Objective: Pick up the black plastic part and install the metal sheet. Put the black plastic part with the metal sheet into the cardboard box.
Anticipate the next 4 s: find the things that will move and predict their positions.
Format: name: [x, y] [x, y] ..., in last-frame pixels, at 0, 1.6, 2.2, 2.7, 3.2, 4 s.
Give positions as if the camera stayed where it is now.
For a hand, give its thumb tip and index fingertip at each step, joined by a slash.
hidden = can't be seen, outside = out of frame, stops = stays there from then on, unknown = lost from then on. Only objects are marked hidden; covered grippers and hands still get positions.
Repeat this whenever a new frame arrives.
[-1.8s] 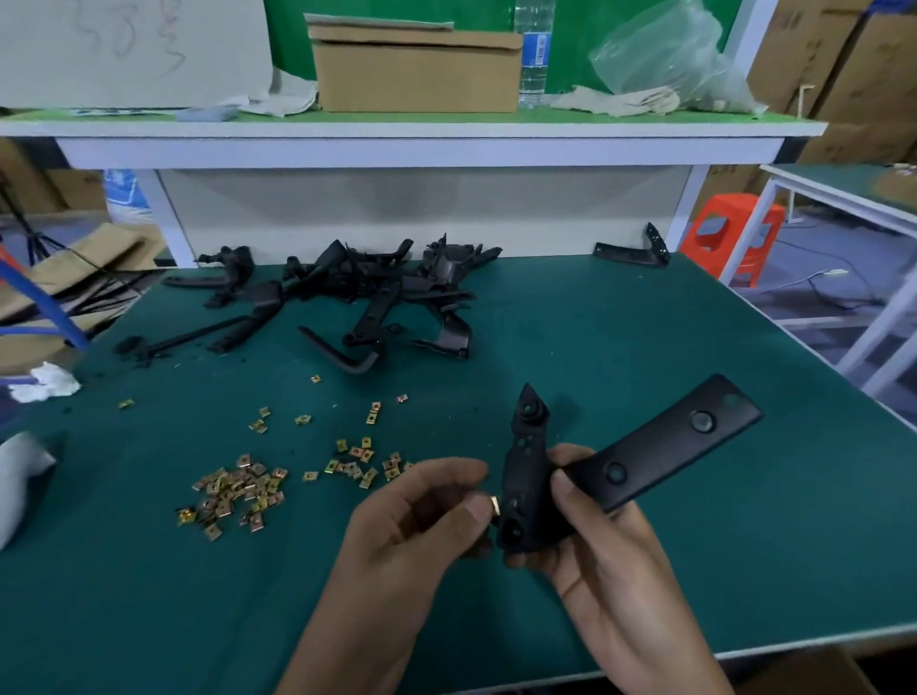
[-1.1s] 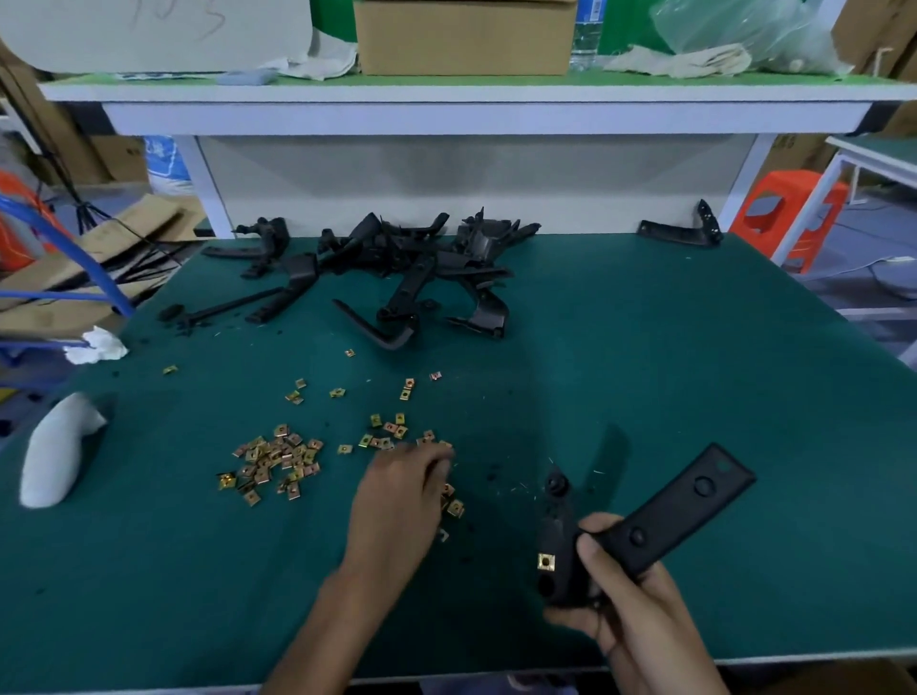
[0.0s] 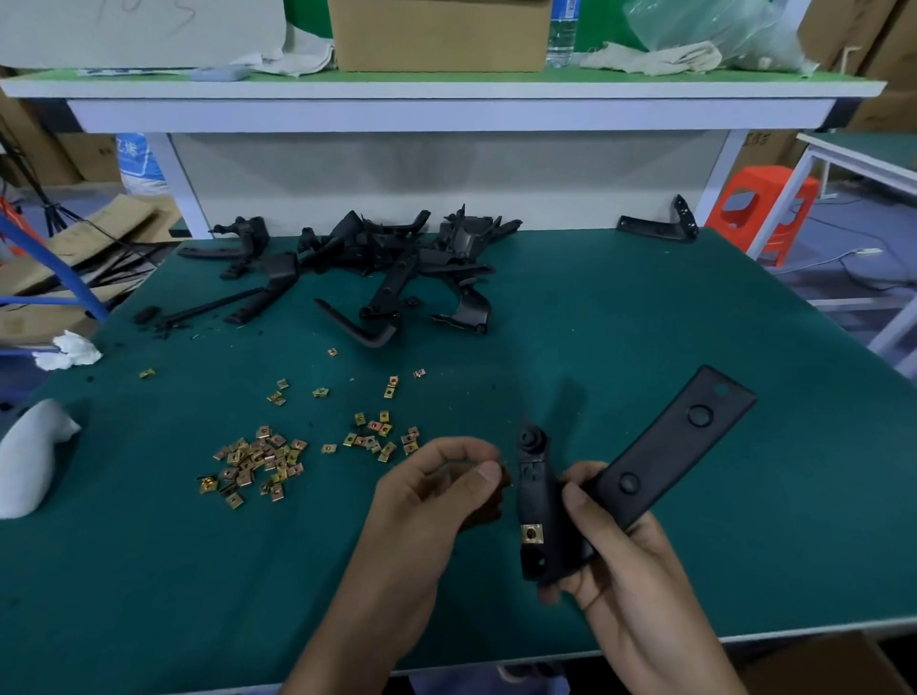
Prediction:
black L-shaped plastic part: [468, 311] [468, 311] [468, 311] [481, 303] [585, 391] [692, 433]
small brass metal clip: hidden hidden hidden hidden [463, 477] [566, 500]
right hand: [563, 501]/[559, 495] outside [506, 339]/[499, 326] [491, 313]/[506, 326] [597, 400]/[600, 396] [651, 428]/[648, 383]

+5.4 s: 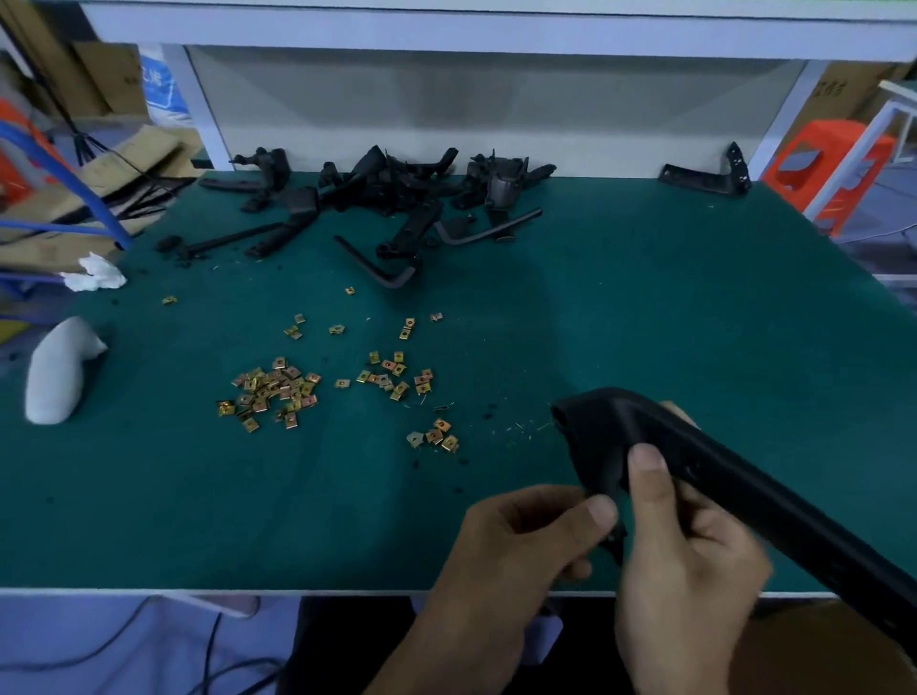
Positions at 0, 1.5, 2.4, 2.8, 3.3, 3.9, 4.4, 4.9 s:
black L-shaped plastic part: [688, 451] [670, 473] [680, 498] outside hidden hidden hidden hidden
black L-shaped plastic part: [479, 234] [479, 234] [479, 234] [479, 234] [479, 234] [500, 221] [578, 349] [638, 471]
small brass metal clip: hidden [573, 494] [575, 528] outside hidden hidden hidden hidden
left hand: [615, 506]/[613, 511] [459, 396]/[468, 403] [568, 466]/[571, 424] [736, 627]/[781, 613] [500, 455]/[519, 447] [411, 423]/[413, 401] [415, 392]/[419, 385] [450, 407]/[451, 405]
right hand: [651, 446]/[661, 420] [593, 430]/[558, 408] [584, 465]/[551, 445] outside [635, 367]/[638, 347] [486, 226]/[490, 229] [563, 344]/[561, 346] [587, 508]/[574, 467]

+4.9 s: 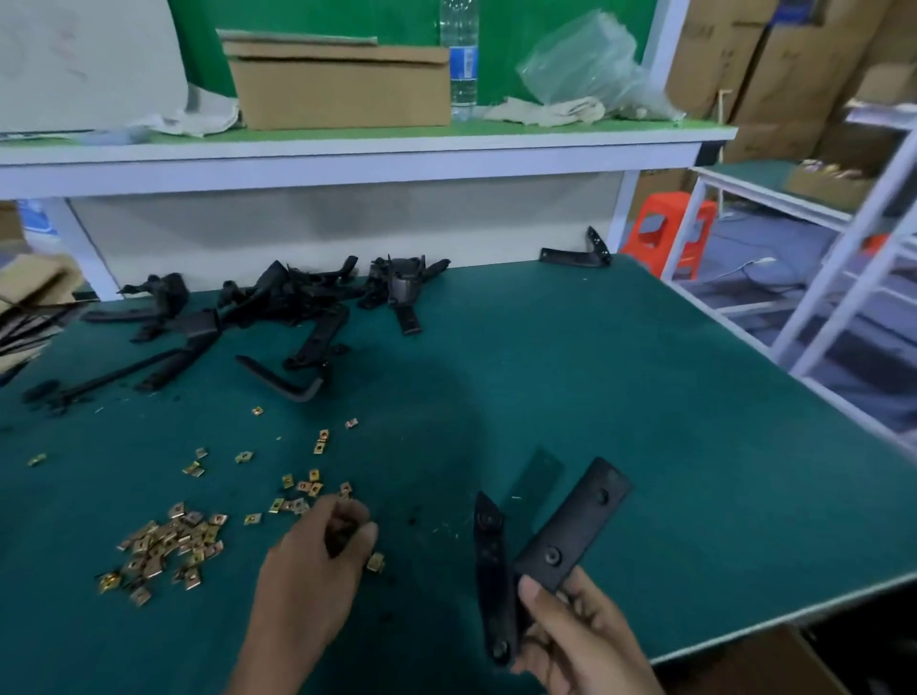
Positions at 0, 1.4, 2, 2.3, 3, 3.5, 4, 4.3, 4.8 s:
black L-shaped plastic part: [550, 556] [532, 516] [514, 551] [523, 562] [553, 551] [504, 510] [422, 489] [445, 472] [479, 498]
small brass metal clip: hidden [467, 583] [485, 627] [487, 623] [490, 617] hidden hidden hidden [439, 546]
small brass metal clip: hidden hidden hidden hidden [362, 518] [361, 484] [381, 497] [336, 494] [401, 505]
left hand: [368, 525]/[368, 523] [458, 594]/[449, 554] [489, 635]/[459, 582] [466, 624]/[459, 585] [352, 499]/[351, 530] [343, 487]/[356, 476] [368, 497]/[381, 490] [324, 502]/[338, 498] [392, 508]/[403, 506]
right hand: [507, 611]/[494, 566] [506, 555]/[506, 531] [498, 599]/[502, 563] [489, 609]/[506, 570] [506, 584]/[508, 551] [443, 539]/[481, 566] [381, 514]/[377, 492] [417, 487]/[431, 493] [446, 521]/[433, 495]

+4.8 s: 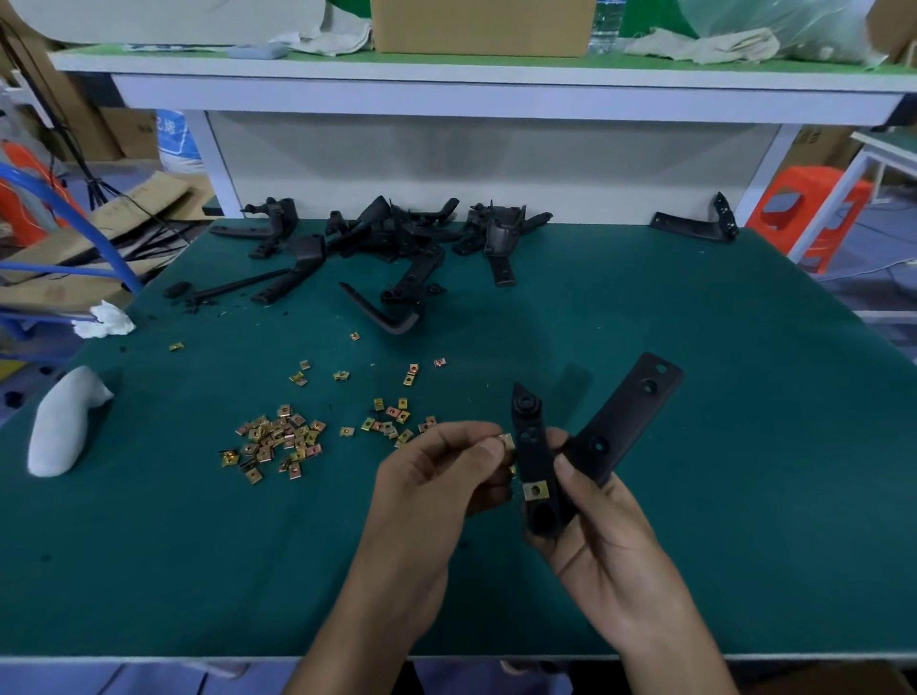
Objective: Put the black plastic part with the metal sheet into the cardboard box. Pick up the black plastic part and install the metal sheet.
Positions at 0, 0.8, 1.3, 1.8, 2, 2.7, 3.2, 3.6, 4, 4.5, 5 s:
black L-shaped plastic part: [592, 451] [612, 484] outside hidden hidden hidden hidden hidden hidden hidden hidden
black L-shaped plastic part: [381, 317] [381, 317] [381, 317] [381, 317] [381, 317] [507, 301] [793, 542] [786, 560] [774, 566] [750, 571] [716, 575]
small brass metal clip: [536, 490] [539, 541] outside hidden hidden hidden hidden hidden hidden hidden hidden
small brass metal clip: [506, 443] [532, 482] outside hidden hidden hidden hidden hidden hidden hidden hidden
small brass metal clip: hidden hidden hidden hidden hidden [393, 469] [516, 469] [585, 525] [606, 538] [597, 550] [609, 547]
left hand: [494, 444]/[511, 443] [527, 493]/[532, 473] outside/[781, 671] [496, 510]/[508, 487] [439, 575]/[452, 509] [399, 467]/[389, 468] [502, 483]/[511, 472] [591, 558]/[583, 509] [641, 584]/[609, 523] [606, 580]/[600, 539] [519, 462]/[518, 441]
right hand: [547, 468]/[535, 440] [552, 520]/[544, 491] outside [748, 505]/[751, 479] [506, 361]/[502, 343] [523, 303]/[506, 300] [752, 480]/[660, 467] [658, 510]/[665, 459] [651, 521]/[660, 459] [639, 529]/[648, 467] [634, 537]/[650, 499]

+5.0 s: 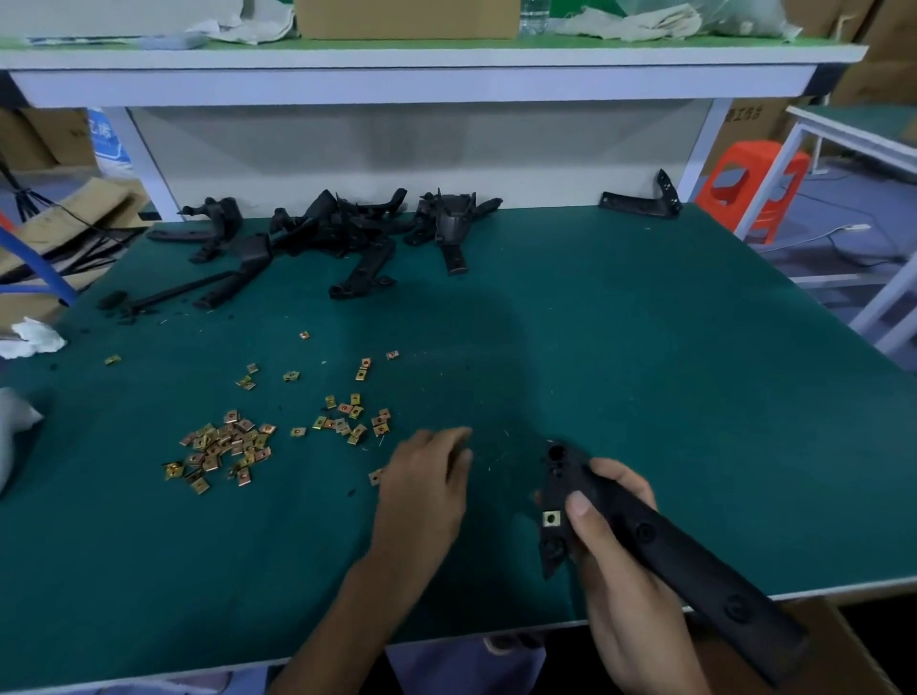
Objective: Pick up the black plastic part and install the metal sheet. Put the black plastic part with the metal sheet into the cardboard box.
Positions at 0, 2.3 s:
black L-shaped plastic part: [646, 535] [727, 644]
small brass metal clip: [552, 519] [620, 678]
left hand: [468, 446]/[468, 426] [592, 579]/[594, 556]
right hand: [573, 507]/[589, 469] [610, 627]/[613, 561]

